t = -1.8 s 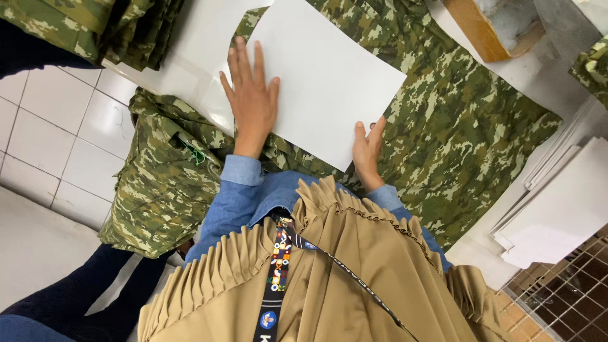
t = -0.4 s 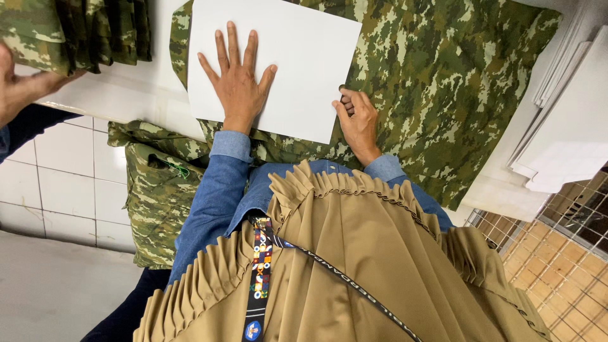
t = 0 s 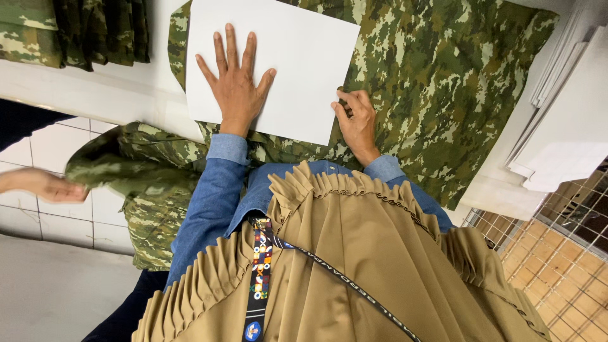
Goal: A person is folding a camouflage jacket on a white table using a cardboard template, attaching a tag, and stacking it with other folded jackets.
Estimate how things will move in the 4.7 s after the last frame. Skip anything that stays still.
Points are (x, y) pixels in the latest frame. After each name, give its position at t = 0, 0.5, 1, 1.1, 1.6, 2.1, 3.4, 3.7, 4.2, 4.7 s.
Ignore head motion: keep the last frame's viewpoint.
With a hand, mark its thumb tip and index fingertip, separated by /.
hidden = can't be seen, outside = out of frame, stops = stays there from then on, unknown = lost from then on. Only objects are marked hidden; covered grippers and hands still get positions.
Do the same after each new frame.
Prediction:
camouflage jacket: (399, 90) (399, 90) (357, 68) (353, 74) (361, 90) (343, 100) (399, 115) (385, 115) (401, 120) (397, 112)
white cardboard template: (272, 68) (224, 71) stops
left hand: (278, 71)/(253, 35) (275, 71)/(253, 36) (275, 75)/(253, 40) (275, 73)/(253, 38) (275, 74)/(253, 39) (239, 57)/(246, 66) (346, 81)/(331, 45) (341, 80)/(344, 74) (331, 79)/(330, 76) (327, 79)/(323, 81)
right hand: (335, 108)/(339, 96) (341, 97)/(343, 93) outside (363, 63)/(371, 66) (305, 88)/(303, 69) (304, 150)/(304, 147) unknown

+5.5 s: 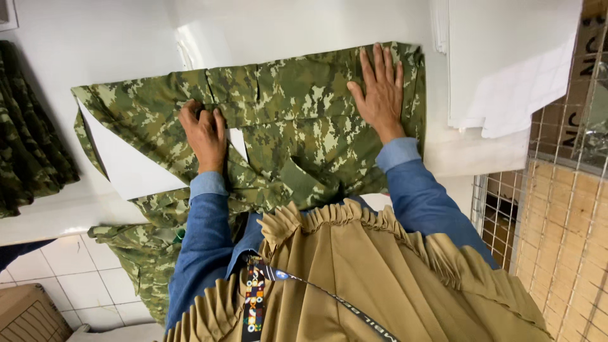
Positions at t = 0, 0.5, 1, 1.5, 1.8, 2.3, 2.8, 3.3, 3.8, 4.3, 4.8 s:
camouflage jacket: (271, 128) (262, 111) (253, 128) (256, 145) (257, 142) (255, 131) (249, 129) (252, 127) (252, 118) (256, 118) (257, 123)
small white sticker: hidden hidden hidden hidden hidden (353, 172) (340, 133) (319, 62) (323, 58) (318, 57) (414, 116)
left hand: (214, 108)/(209, 122) (208, 95)/(203, 111) (203, 146)/(192, 122) (180, 151)/(192, 137) (183, 160)/(191, 141) (194, 169)/(196, 146) (196, 175)/(193, 145) (181, 147)/(176, 160) (180, 149)/(174, 160) (187, 151)/(180, 159) (186, 151)/(182, 158)
right hand: (350, 80)/(361, 49) (226, 88)/(216, 51) (313, 150)/(324, 143) (340, 213)/(345, 193) (344, 215)/(357, 209) (360, 184)/(357, 175) (367, 165)/(359, 162) (343, 86)/(354, 84) (345, 89)/(353, 94) (317, 64)/(313, 53) (422, 123)/(422, 121)

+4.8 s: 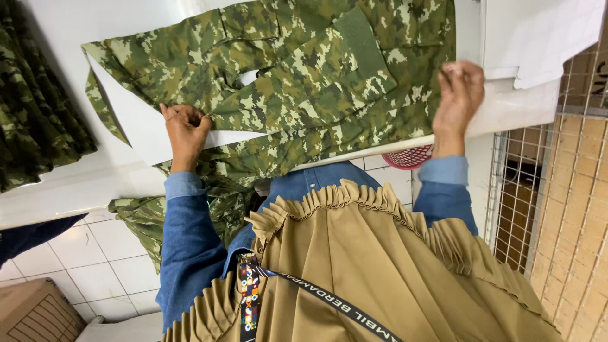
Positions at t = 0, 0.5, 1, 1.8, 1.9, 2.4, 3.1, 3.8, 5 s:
camouflage jacket: (280, 90) (285, 92) (280, 91) (277, 108) (272, 107) (260, 88) (272, 79) (279, 78) (237, 91)
small white sticker: (450, 68) (457, 165) hidden hidden hidden hidden hidden hidden hidden
left hand: (208, 121)/(205, 129) (212, 120)/(202, 124) (209, 122)/(199, 124) (199, 127)/(198, 125) (177, 126)/(185, 113) (191, 124)/(186, 118) (259, 114)/(263, 91) (242, 109)/(245, 96) (242, 105)/(234, 96)
right hand: (460, 73)/(459, 72) (461, 160)/(468, 154) (455, 179)/(473, 165) (275, 128)/(276, 113) (255, 54)/(261, 32) (271, 87)/(283, 103) (275, 110)/(269, 97) (422, 57)/(428, 46) (171, 106)/(159, 105)

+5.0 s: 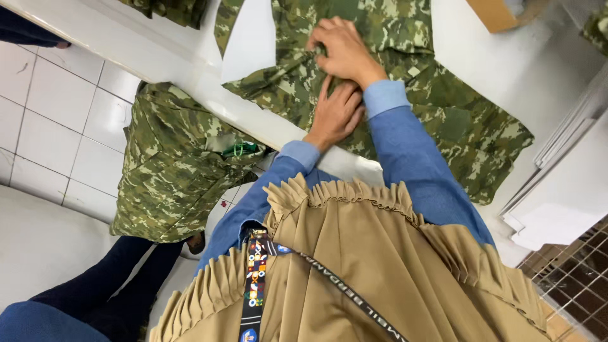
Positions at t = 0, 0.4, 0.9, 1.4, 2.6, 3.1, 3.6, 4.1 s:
camouflage jacket: (375, 95) (360, 77) (368, 71) (370, 74) (362, 84) (360, 72) (352, 63) (354, 74)
left hand: (367, 107)/(365, 95) (282, 94)/(273, 72) (270, 56)/(266, 66) (283, 46)/(272, 56) (265, 61)/(263, 60) (272, 60)/(266, 55) (269, 67)/(263, 58) (268, 64)/(261, 57)
right hand: (313, 57)/(305, 49) (311, 45)/(324, 46) (275, 74)/(287, 58) (283, 47)/(287, 52) unknown

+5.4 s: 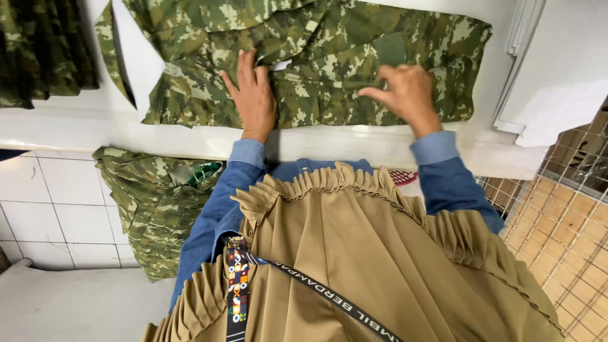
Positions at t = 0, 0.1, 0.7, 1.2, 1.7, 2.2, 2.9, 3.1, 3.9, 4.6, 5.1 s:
camouflage jacket: (299, 66) (296, 67) (300, 56) (303, 57) (310, 63) (308, 63) (296, 60) (299, 69) (303, 74) (304, 68) (310, 73)
left hand: (255, 88)/(267, 72) (259, 79)/(261, 64) (269, 81)/(279, 65) (275, 88)/(263, 83) (259, 76)/(257, 68) (261, 75)/(261, 62) (282, 96)/(248, 83) (371, 129)/(367, 90) (357, 101)/(353, 98) (324, 91)/(290, 50) (325, 99)/(301, 55)
right hand: (361, 94)/(383, 89) (391, 87)/(415, 86) unknown

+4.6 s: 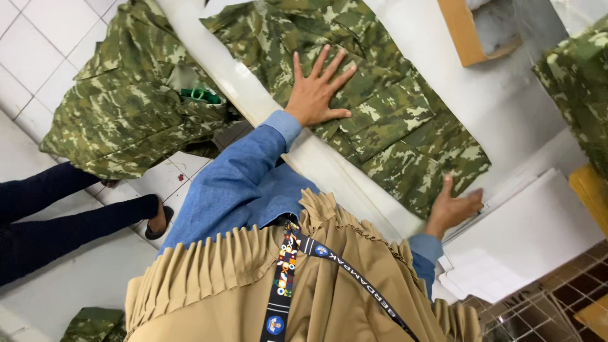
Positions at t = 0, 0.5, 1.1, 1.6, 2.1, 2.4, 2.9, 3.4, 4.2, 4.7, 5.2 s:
camouflage jacket: (351, 95) (355, 99) (300, 28) (314, 34) (345, 78) (350, 116) (363, 98) (380, 108) (389, 119) (383, 129) (384, 132)
left hand: (353, 120)/(356, 71) (352, 123)/(362, 80) (299, 140)/(299, 134) (304, 119)/(301, 114) (285, 98)/(285, 117) (283, 138)/(275, 148) (346, 57)/(350, 34) (382, 54)/(383, 50) (385, 64)/(380, 60) (387, 109)/(391, 79) (375, 120)/(387, 104)
right hand: (454, 176)/(488, 188) (458, 191)/(475, 198) outside (372, 57)/(380, 82) (381, 130)/(378, 145) (358, 177)/(355, 191) (411, 112)/(407, 123) (436, 120)/(435, 126) (452, 131)/(447, 143) (387, 109)/(421, 91) (395, 98)/(426, 72)

